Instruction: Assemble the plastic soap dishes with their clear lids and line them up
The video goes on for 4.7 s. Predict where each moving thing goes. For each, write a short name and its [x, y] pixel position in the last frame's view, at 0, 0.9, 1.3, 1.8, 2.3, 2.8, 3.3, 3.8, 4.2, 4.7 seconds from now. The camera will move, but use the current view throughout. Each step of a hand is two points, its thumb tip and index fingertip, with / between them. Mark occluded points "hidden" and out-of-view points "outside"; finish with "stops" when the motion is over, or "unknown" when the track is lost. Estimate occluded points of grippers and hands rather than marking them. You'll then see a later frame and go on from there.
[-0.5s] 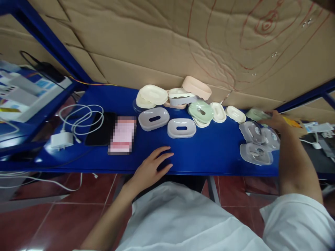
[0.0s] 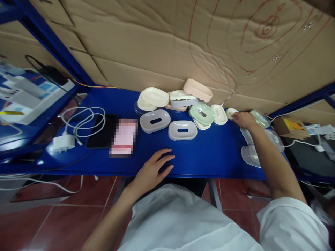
grey slotted soap dish: [183, 130] [173, 132] [178, 134] [190, 151] [181, 149] [182, 149] [182, 148] [183, 150] [182, 149] [210, 147]
cream soap dish tray: [232, 114] [189, 146] [185, 152] hidden hidden hidden hidden hidden hidden hidden
clear lid with sticker: hidden hidden hidden hidden hidden hidden [212, 123] [183, 148] [182, 148] [211, 147]
left hand: [171, 166]/[175, 158] [167, 146]/[167, 141] [168, 153]/[170, 148] [181, 163]/[183, 159] [174, 160]/[176, 158] [173, 160]/[176, 158] [174, 161]/[175, 157] [175, 162]/[176, 145] stops
right hand: [232, 119]/[233, 117] [191, 162]/[186, 156] [185, 162]/[181, 158] [194, 166]/[190, 157] [189, 161]/[183, 153] [201, 109]/[207, 97] [210, 133]/[220, 121] [186, 161]/[190, 145] [186, 162]/[187, 146] [208, 158]/[217, 145]

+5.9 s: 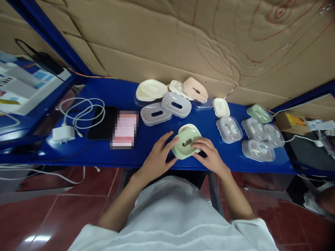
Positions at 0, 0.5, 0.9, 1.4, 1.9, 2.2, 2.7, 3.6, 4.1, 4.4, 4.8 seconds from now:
green slotted soap dish: [186, 144] [216, 138] [200, 137] [176, 142] [172, 144] [173, 144] [173, 143] [218, 118] [240, 107] [236, 109] [236, 109]
cream soap dish tray: [188, 129] [201, 139] [186, 142] hidden hidden hidden hidden hidden hidden hidden hidden
clear lid with sticker: [203, 105] [203, 105] [203, 105] [203, 105] [203, 108] [199, 119] [177, 143] [222, 115] [241, 106] [240, 107] [238, 109]
peach slotted soap dish: [195, 90] [195, 90] [195, 90] [195, 90] [195, 90] [195, 90] [195, 90] [195, 90] [195, 90] [195, 90] [210, 102]
left hand: [176, 156]/[179, 138] [188, 151]/[197, 142] [180, 154]/[187, 147] [173, 156]/[176, 152] [171, 154]/[174, 149] [171, 155]/[174, 151] [171, 155]/[170, 136] [169, 152]/[168, 135] [171, 154]/[173, 145] [172, 154]/[174, 146] [171, 154]/[174, 142]
right hand: [193, 152]/[192, 146] [210, 149]/[216, 146] [197, 149]/[198, 143] [186, 157]/[177, 151] [201, 115]/[204, 106] [201, 129]/[202, 122] [187, 156]/[180, 145] [219, 131]/[232, 114] [234, 113]/[245, 104] [226, 109]/[229, 105] [211, 115]/[210, 110]

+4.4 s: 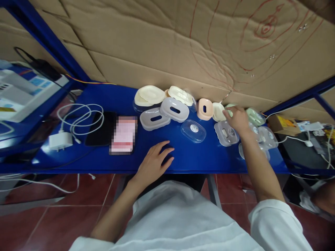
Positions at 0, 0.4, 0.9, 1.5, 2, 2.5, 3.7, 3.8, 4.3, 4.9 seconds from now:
peach slotted soap dish: [205, 109] [208, 107] [171, 147] [154, 146] [172, 145] [174, 148] [175, 151] [176, 152] [208, 119] [212, 111]
cream soap dish tray: [219, 112] [219, 112] [219, 112] [198, 125] [176, 156] hidden hidden hidden hidden hidden
clear lid with sticker: [194, 130] [194, 130] [194, 130] [194, 130] [194, 130] [193, 130] [176, 150] [176, 151] [209, 118] [213, 109]
grey slotted soap dish: [174, 109] [174, 109] [174, 109] [174, 109] [174, 109] [174, 109] [174, 109] [174, 109] [174, 109] [184, 117]
left hand: [171, 158]/[173, 150] [170, 158]/[173, 146] [166, 160]/[172, 156] [155, 160]/[158, 156] [167, 159]/[177, 155] [167, 162]/[171, 156] [168, 163]/[169, 147] [169, 163]/[169, 147] [167, 160]/[169, 147] [160, 139]/[161, 130]
right hand: [223, 113]/[225, 108] [208, 118]/[207, 114] [206, 129]/[207, 121] [200, 140]/[200, 138] [187, 163]/[186, 154] [190, 151]/[189, 137] [181, 165]/[179, 154] [181, 167]/[180, 156] [203, 131]/[211, 120] [189, 131]/[187, 126]

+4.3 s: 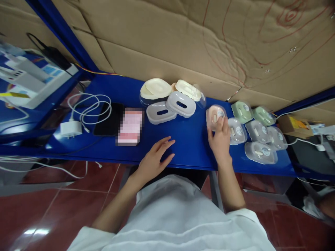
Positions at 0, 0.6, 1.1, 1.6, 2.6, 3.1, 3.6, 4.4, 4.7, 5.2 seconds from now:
peach slotted soap dish: [216, 116] [220, 108] stops
clear lid with sticker: [217, 115] [221, 106] stops
grey slotted soap dish: [181, 105] [192, 113] [201, 129] [205, 128] [179, 137] [174, 140] [178, 143] [140, 106] [119, 85] [125, 87]
cream soap dish tray: [158, 88] [158, 88] [159, 88] [185, 145] hidden hidden hidden hidden hidden hidden
clear lid with sticker: [200, 98] [200, 98] [200, 98] [200, 98] [200, 98] [206, 136] [179, 141] [139, 104] [119, 83] [124, 85]
left hand: [172, 154]/[175, 142] [166, 133]/[168, 124] [158, 99]/[160, 95] [176, 165]/[177, 154] [171, 150]/[173, 144] [170, 151]/[169, 144] [170, 153]/[168, 134] [143, 125]/[126, 103] [132, 91]/[105, 80] [165, 123]/[166, 116]
right hand: [209, 128]/[219, 117] [195, 127]/[193, 121] [203, 144]/[202, 136] [212, 142]/[208, 135] [195, 143]/[191, 131] [201, 144]/[209, 132] [183, 154]/[178, 142] [195, 145]/[195, 133] [186, 146]/[184, 139] [192, 141]/[188, 132]

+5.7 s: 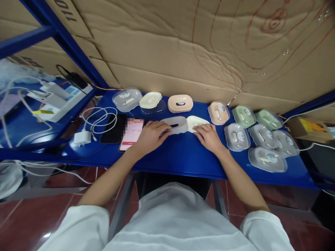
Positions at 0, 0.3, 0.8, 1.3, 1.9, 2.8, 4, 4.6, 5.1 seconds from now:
grey slotted soap dish: [174, 125] [178, 128] [181, 128] [180, 129] [185, 133] [182, 132] [163, 121] [177, 106] [183, 108]
cream soap dish tray: [197, 124] [189, 132] hidden hidden hidden hidden hidden hidden hidden
clear lid with sticker: [153, 108] [153, 108] [153, 108] [160, 108] [184, 130] [182, 131] [165, 119] [178, 104] [183, 107]
peach slotted soap dish: [180, 103] [180, 103] [180, 103] [180, 103] [180, 103] [180, 103] [180, 103] [209, 144] [216, 141]
cream soap dish tray: [151, 100] [151, 100] [151, 100] [151, 100] [151, 100] [151, 100] [151, 100] [151, 100] [166, 129]
clear lid with sticker: hidden hidden hidden hidden [178, 104] [178, 104] [179, 106] [193, 112] [193, 112]
left hand: [171, 132]/[172, 130] [176, 136]/[178, 133] [175, 130]/[178, 127] [163, 119]/[169, 112] [183, 136]/[189, 126] [180, 144]/[185, 130] [166, 129]/[166, 117] [175, 111]/[174, 99] [166, 139]/[168, 137]
right hand: [194, 133]/[191, 130] [189, 137]/[187, 129] [189, 137]/[185, 132] [189, 138]/[185, 133] [190, 142]/[189, 125] [190, 141]/[183, 130] [181, 110]/[184, 106] [202, 136]/[198, 127] [213, 157]/[212, 145]

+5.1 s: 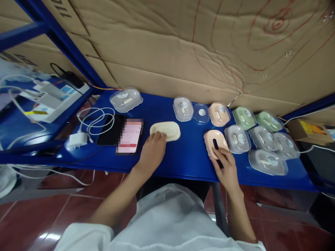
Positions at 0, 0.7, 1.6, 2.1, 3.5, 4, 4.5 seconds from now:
grey slotted soap dish: [126, 100] [126, 100] [126, 100] [126, 100] [165, 118] [166, 118] [169, 110]
clear lid with sticker: [126, 98] [126, 98] [126, 98] [126, 98] [160, 107] [152, 98] [152, 98]
grey slotted soap dish: [183, 109] [183, 109] [183, 109] [183, 109] [186, 116] [187, 118] [187, 113]
clear lid with sticker: [183, 107] [183, 107] [183, 107] [183, 107] [190, 110] [199, 111] [203, 114]
peach slotted soap dish: [216, 144] [177, 150] stops
clear lid with sticker: [201, 114] [200, 113] [177, 147] stops
left hand: [165, 141]/[167, 139] [174, 162]/[178, 154] [171, 159]/[170, 142] [172, 160]/[172, 143] [160, 112]/[159, 104] [168, 130]/[170, 125] [167, 117]/[172, 113]
right hand: [213, 160]/[212, 148] [196, 133]/[196, 122] [184, 161]/[173, 156] [184, 162]/[174, 155] [193, 117]/[195, 111] [184, 126]/[183, 119] [215, 115]/[222, 108]

